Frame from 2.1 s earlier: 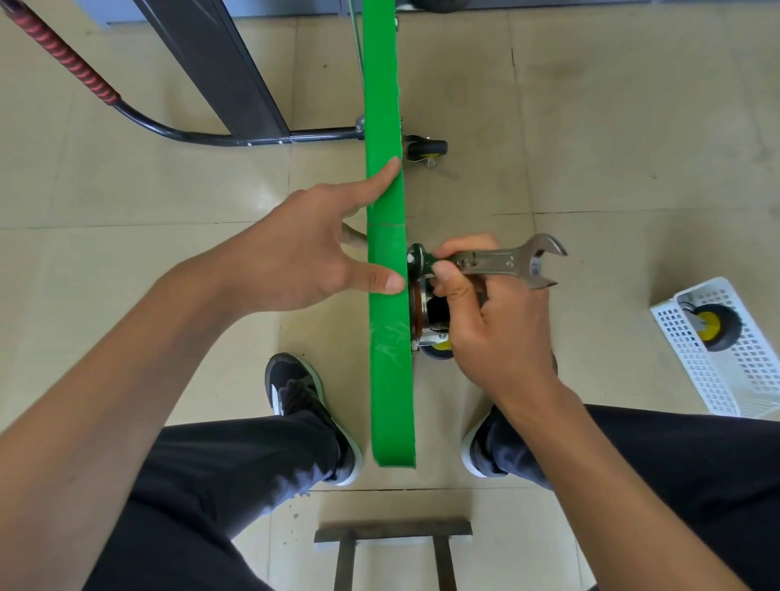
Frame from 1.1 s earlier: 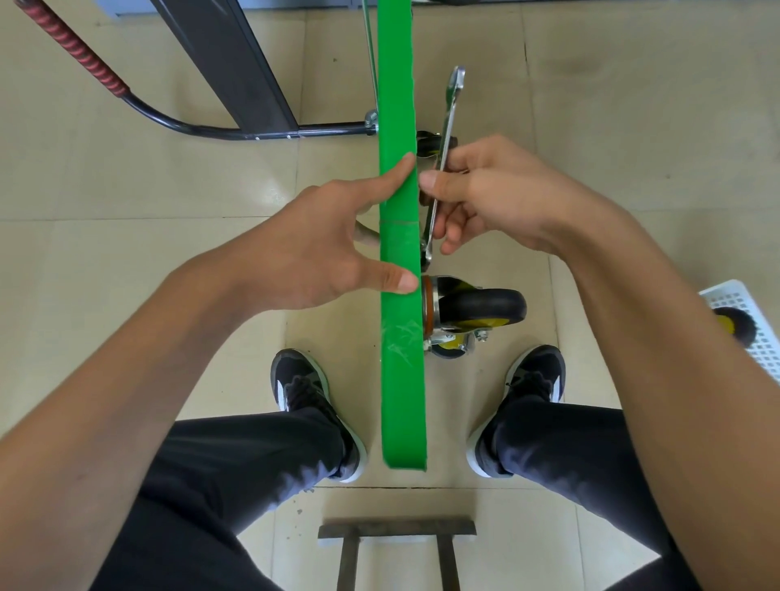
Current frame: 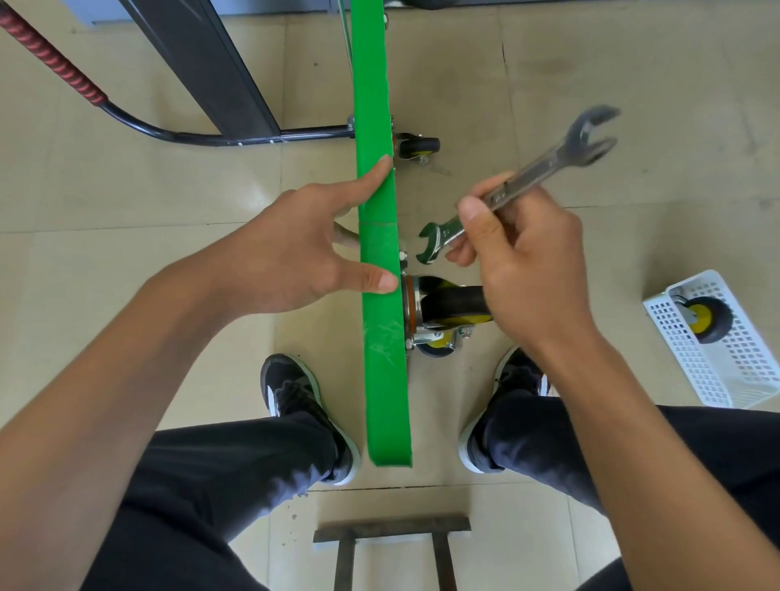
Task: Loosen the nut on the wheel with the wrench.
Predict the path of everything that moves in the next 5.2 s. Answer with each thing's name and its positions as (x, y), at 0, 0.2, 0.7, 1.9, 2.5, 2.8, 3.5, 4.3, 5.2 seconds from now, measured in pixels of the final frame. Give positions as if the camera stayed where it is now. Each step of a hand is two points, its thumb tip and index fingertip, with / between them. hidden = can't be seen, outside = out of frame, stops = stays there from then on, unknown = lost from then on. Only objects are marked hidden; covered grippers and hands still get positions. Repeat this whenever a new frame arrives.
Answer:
silver open-ended wrench: (512, 189) (485, 144) (421, 167) (464, 160) (429, 165) (456, 257) (489, 155) (470, 175) (468, 150)
right hand: (471, 200)/(463, 209) (452, 160)/(445, 174) (400, 184)/(398, 203) (438, 180)/(434, 193) (410, 197)/(406, 204) (424, 261)/(420, 261) (464, 166)/(449, 184) (441, 188)/(433, 201) (436, 159)/(430, 180)

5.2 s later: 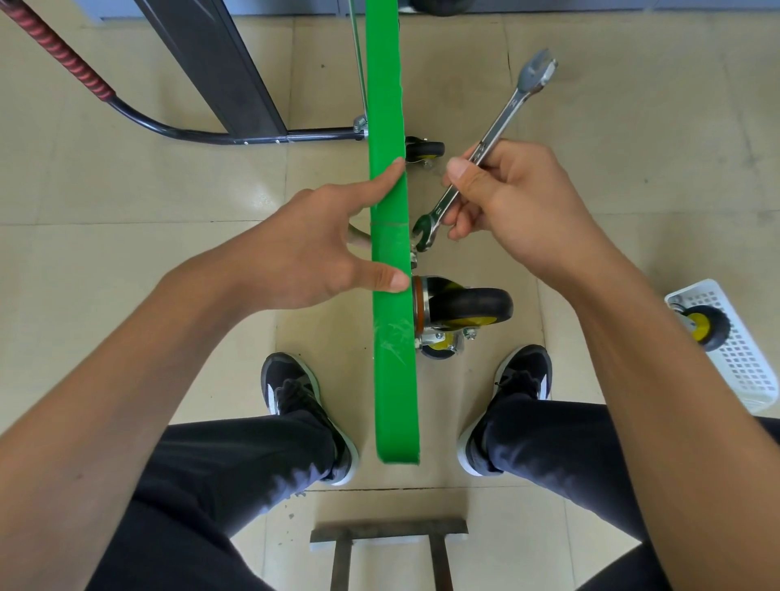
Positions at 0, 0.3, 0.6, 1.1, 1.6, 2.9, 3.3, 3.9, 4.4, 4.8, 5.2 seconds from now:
silver open-ended wrench: (480, 154) (477, 169) (482, 181) (470, 184) (445, 197) (443, 205) (436, 202) (433, 204) (426, 211) (418, 215) (418, 218)
left hand: (412, 285)/(406, 157) (411, 287)/(408, 158) (412, 288)/(410, 157) (415, 278)/(412, 152) (416, 275)/(414, 145) (417, 279)/(420, 148) stops
right hand: (448, 162)/(442, 182) (447, 177)/(442, 201) (456, 184)/(450, 210) (447, 193)/(441, 213) (422, 209)/(425, 224) (422, 229)/(420, 239) (417, 218)/(419, 238) (419, 201)/(420, 208) (412, 203)/(412, 212) (405, 207)/(401, 220) (406, 217)/(402, 227)

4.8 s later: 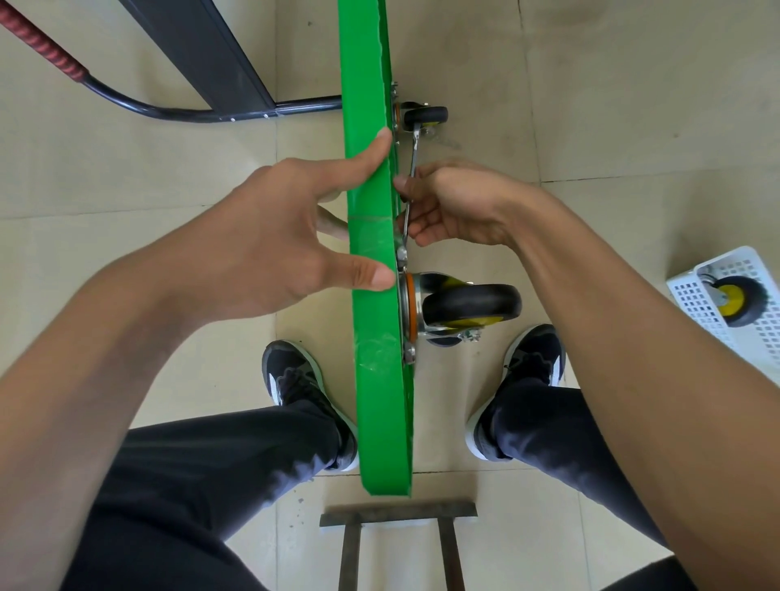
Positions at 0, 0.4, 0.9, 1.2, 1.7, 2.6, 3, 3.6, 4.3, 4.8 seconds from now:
silver open-ended wrench: (409, 193) (411, 196) (415, 174) (418, 176) (426, 184) (426, 174) (436, 168) (416, 187) (420, 201) (417, 176)
right hand: (394, 184)/(390, 199) (396, 196)/(393, 207) (397, 190)/(395, 195) (405, 191)/(404, 203) (414, 180)/(414, 193) (410, 194)/(407, 205) (427, 160)/(421, 177) (404, 183)/(401, 192) (407, 202)/(405, 209) (400, 198)/(400, 210)

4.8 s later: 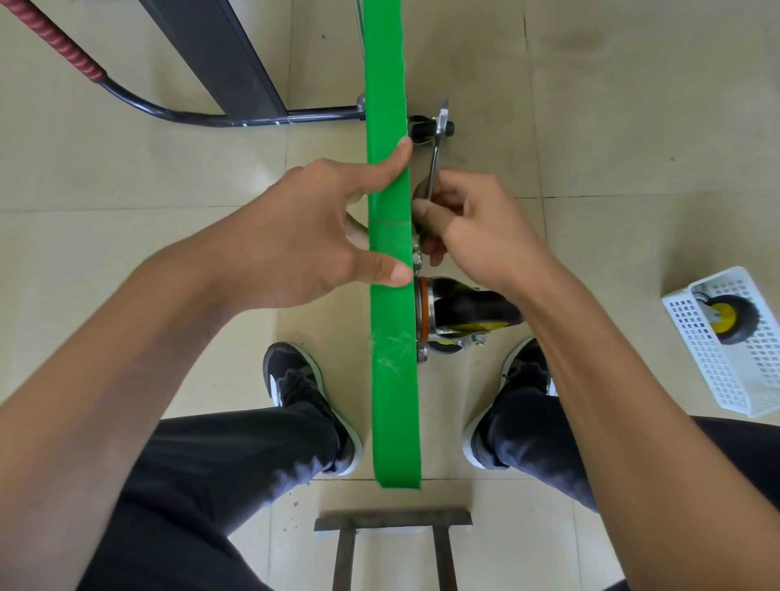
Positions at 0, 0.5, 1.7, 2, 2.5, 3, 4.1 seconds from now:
silver open-ended wrench: (430, 185) (439, 191) (446, 190) (458, 185) (418, 210) (436, 187) (426, 217)
right hand: (414, 205)/(413, 217) (431, 186)/(425, 196) (431, 214)/(425, 226) (452, 178)/(441, 193) (411, 211)/(398, 220) (427, 213)/(420, 221) (415, 218)/(409, 223)

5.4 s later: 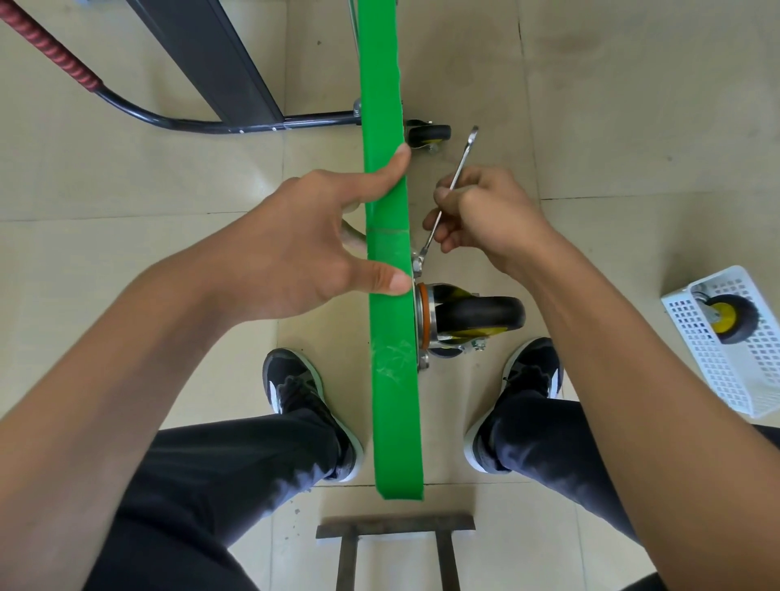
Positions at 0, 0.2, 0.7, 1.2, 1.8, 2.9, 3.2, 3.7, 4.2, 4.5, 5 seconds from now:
silver open-ended wrench: (446, 199) (440, 208) (420, 218) (429, 191) (429, 208) (443, 186) (431, 207) (427, 201) (426, 213) (422, 193) (444, 180)
right hand: (440, 193)/(435, 192) (435, 203)/(431, 207) (413, 222)/(405, 226) (420, 218)/(415, 215) (423, 207)/(419, 212) (435, 185)/(429, 194) (427, 205)/(420, 208) (417, 204)/(411, 209) (417, 221)/(415, 223) (416, 213)/(408, 221) (439, 178)/(425, 181)

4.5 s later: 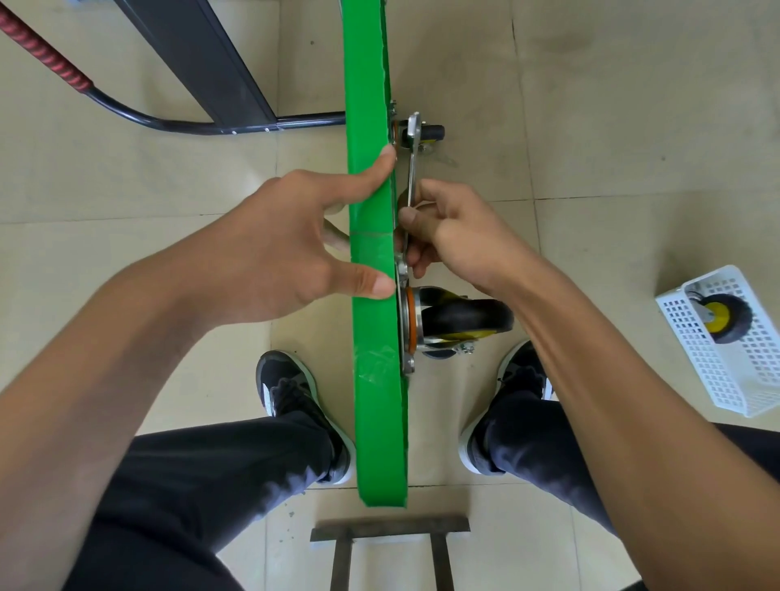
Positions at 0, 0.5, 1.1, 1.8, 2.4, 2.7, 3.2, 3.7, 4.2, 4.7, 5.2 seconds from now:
silver open-ended wrench: (409, 195) (432, 181) (413, 207) (429, 188) (418, 211) (413, 221) (422, 219) (416, 196) (432, 212) (411, 233) (412, 196)
right hand: (404, 215)/(396, 223) (427, 179)/(413, 183) (405, 217)/(396, 220) (418, 205)/(411, 207) (409, 215)/(409, 218) (409, 225)/(407, 227) (412, 228)/(413, 230) (409, 221)/(400, 227) (427, 213)/(419, 218) (405, 238)/(396, 240) (405, 222)/(397, 231)

